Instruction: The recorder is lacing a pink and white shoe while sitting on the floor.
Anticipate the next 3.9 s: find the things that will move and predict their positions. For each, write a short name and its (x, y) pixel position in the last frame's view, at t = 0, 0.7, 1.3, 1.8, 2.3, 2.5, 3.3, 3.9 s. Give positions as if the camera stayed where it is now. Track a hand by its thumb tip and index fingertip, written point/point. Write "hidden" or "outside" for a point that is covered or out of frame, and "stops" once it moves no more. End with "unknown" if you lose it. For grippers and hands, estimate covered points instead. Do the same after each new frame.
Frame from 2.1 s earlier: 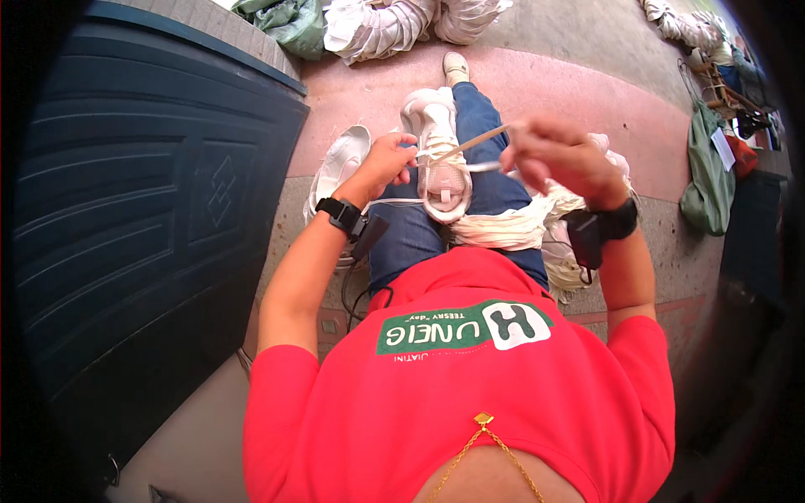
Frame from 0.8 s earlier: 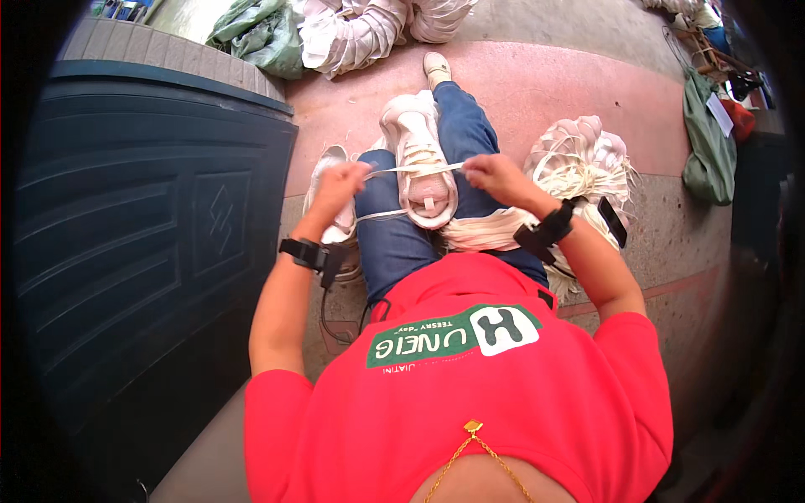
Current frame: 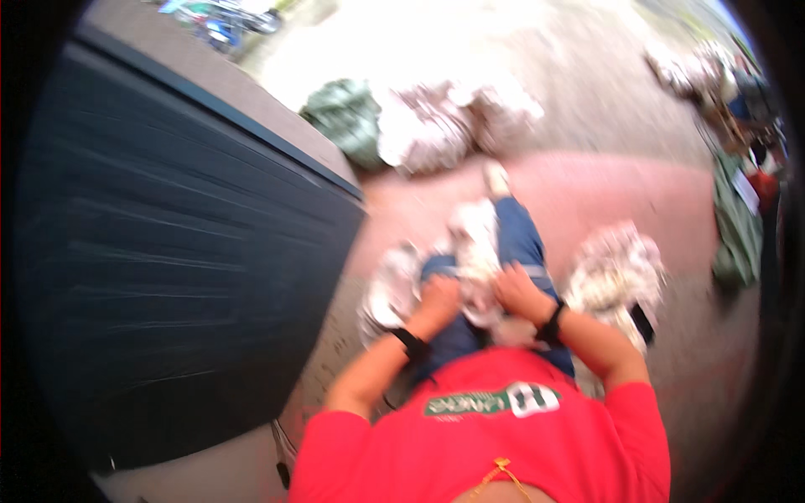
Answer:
left hand: (453, 293)/(450, 293) (469, 288)/(464, 288) (476, 289)/(474, 289) (475, 292)/(466, 292) (468, 289)/(465, 284) (467, 287)/(464, 281) (467, 281)/(465, 282) (465, 289)/(463, 289)
right hand: (499, 294)/(502, 290) (502, 289)/(505, 286) (505, 285)/(505, 280) (499, 292)/(503, 292) (502, 290)/(505, 290) (501, 291)/(504, 290) (482, 296)/(488, 299) (474, 292)/(479, 291)

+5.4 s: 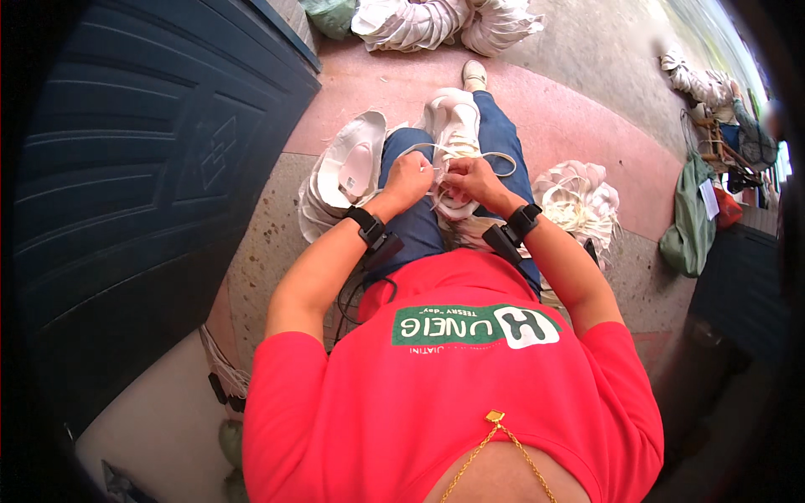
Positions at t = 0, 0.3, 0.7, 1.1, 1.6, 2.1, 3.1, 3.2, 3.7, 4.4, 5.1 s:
pink and white shoe upper: (351, 161) (351, 161) (351, 161) (351, 161) (351, 161) (351, 161) (351, 161) (351, 161) (351, 161) (351, 161) (372, 157)
left hand: (428, 165)/(424, 168) (440, 166)/(433, 165) (430, 164)/(427, 173) (424, 165)/(422, 172) (435, 172)/(423, 172) (444, 178)/(442, 173) (362, 142)/(356, 134) (343, 155)/(334, 147) (328, 164)/(322, 162) (296, 170)/(286, 175) (340, 138)/(344, 145)
right hand: (446, 177)/(445, 181) (445, 177)/(443, 180) (439, 195)/(438, 181) (425, 214)/(422, 174) (471, 168)/(462, 165) (505, 173)/(500, 168) (483, 195)/(481, 188) (477, 191)/(475, 188) (425, 170)/(429, 169) (412, 162)/(418, 153) (376, 174)/(369, 166)

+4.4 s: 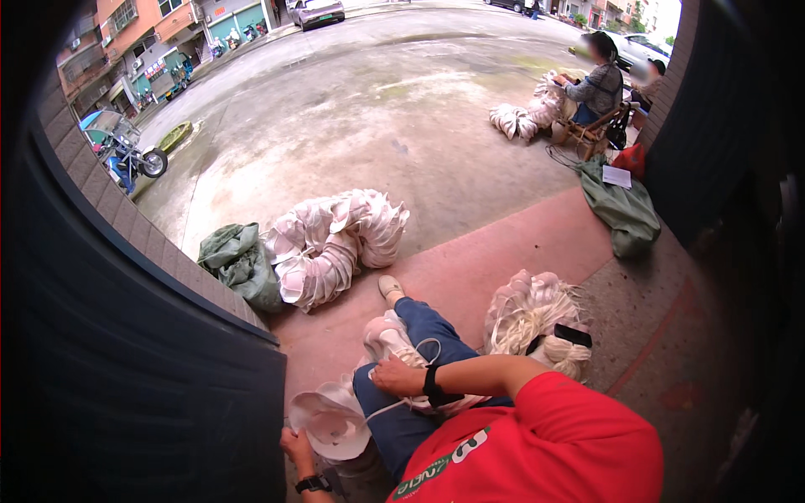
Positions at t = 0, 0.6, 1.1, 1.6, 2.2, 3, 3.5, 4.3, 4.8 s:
pink and white shoe upper: (331, 421) (347, 401) (394, 382) (407, 361) (408, 367) (393, 370) (392, 369) (406, 354) (408, 358)
white bundling cord: (382, 410) (366, 418) (351, 426) (378, 375) (388, 379) (363, 384) (366, 380) (377, 365) (380, 381)
left hand: (301, 430)/(295, 436) (316, 399)/(322, 403) (331, 418)/(328, 415) (379, 384)/(374, 382) (394, 392)/(386, 393) (366, 390)/(371, 389) (367, 397)/(366, 392) (384, 380)/(376, 380) (395, 381)/(382, 383)
right hand: (376, 389)/(377, 380) (353, 412)/(346, 409) (407, 382)/(394, 383) (433, 364)/(429, 366) (440, 353)/(433, 362) (409, 355)/(410, 351) (398, 368)/(396, 355) (422, 338)/(428, 330) (425, 371)/(423, 363)

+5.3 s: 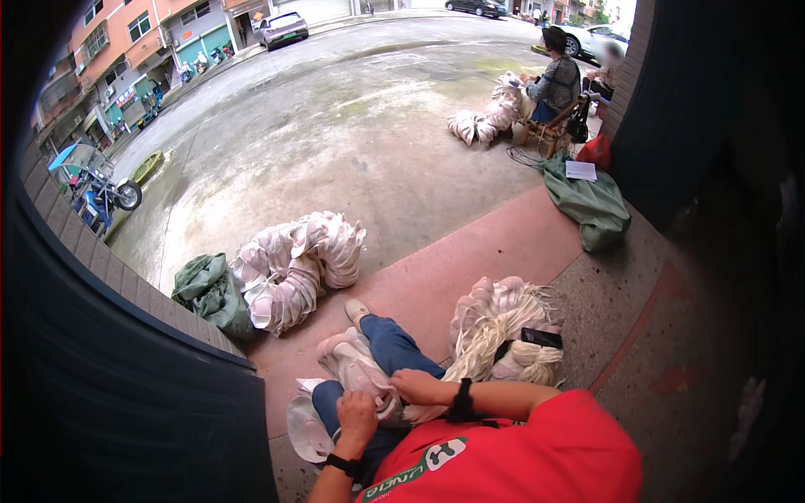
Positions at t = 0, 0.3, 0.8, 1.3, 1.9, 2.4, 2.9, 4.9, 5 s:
white shoelace: hidden hidden (400, 404) (390, 405) (389, 411) (411, 341) (411, 352) (403, 359) (404, 358)
left hand: (373, 400)/(367, 401) (413, 412)/(411, 408) (391, 405)/(394, 406) (398, 423)/(398, 428) (389, 420)/(394, 426) (368, 402)/(366, 399) (358, 384)/(352, 374) (351, 367)/(345, 368) (352, 367)/(346, 367)
right hand: (397, 393)/(395, 387) (420, 408)/(422, 406) (393, 396)/(402, 394) (398, 412)/(396, 406) (397, 409)/(399, 405) (357, 363)/(360, 369) (375, 368)/(376, 374) (356, 365)/(360, 366) (356, 364)/(361, 365)

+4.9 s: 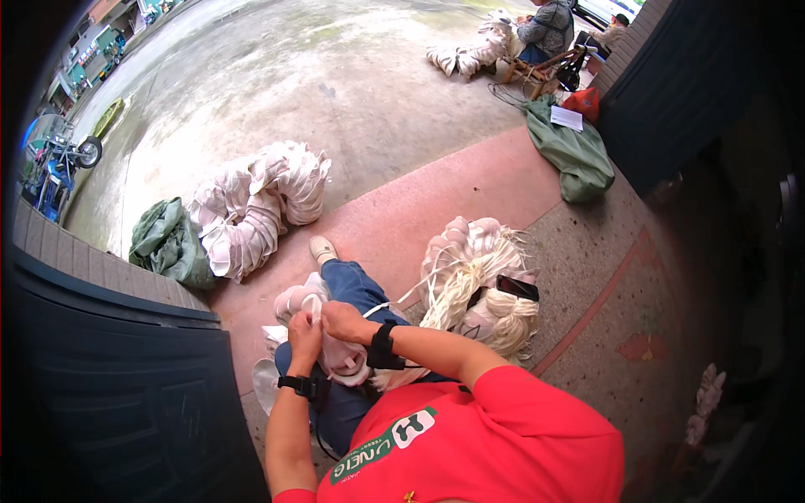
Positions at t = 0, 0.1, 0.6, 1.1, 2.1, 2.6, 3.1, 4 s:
white shoelace: (375, 309) (376, 308) (373, 311) (328, 316) (320, 321) (315, 319) (373, 307) (363, 310)
left hand: (318, 319)/(312, 320) (319, 319)/(313, 319) (321, 322)/(314, 324) (323, 319)/(314, 316) (320, 326)/(310, 318) (316, 328)/(306, 320) (318, 324)/(317, 313) (307, 335)/(308, 335)
right hand: (324, 316)/(328, 317) (324, 315)/(329, 316) (322, 318)/(324, 317) (335, 311)/(337, 312) (325, 316)/(325, 313) (326, 313)/(321, 308) (319, 322)/(321, 315) (318, 333)/(314, 331)

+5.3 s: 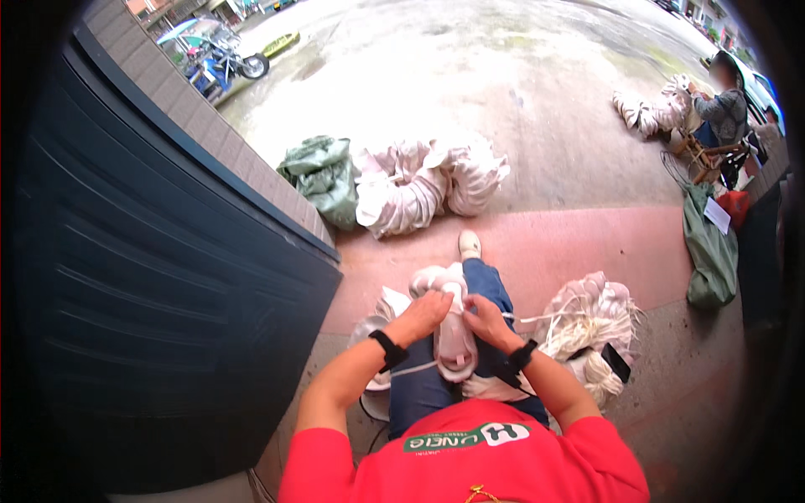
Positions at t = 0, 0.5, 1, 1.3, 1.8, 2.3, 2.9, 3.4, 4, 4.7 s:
white shoelace: (458, 309) (445, 300) (455, 308) (454, 310) (453, 329) (451, 309) (460, 306) (449, 308) (460, 306) (448, 310)
left hand: (440, 309)/(447, 300) (386, 305)/(386, 299) (430, 301)/(433, 302) (197, 275)/(198, 290) (138, 288)/(144, 299) (252, 301)/(248, 283) (455, 310)/(455, 310) (427, 301)/(428, 286) (459, 315)/(452, 315) (416, 334)/(419, 328)
right hand: (464, 311)/(466, 302) (469, 310)/(469, 306) (495, 319)/(496, 313) (582, 296)/(579, 290) (718, 255)/(717, 238) (546, 298)/(542, 297) (473, 312)/(471, 309) (466, 311)/(466, 308) (467, 317)/(468, 310) (547, 340)/(544, 333)

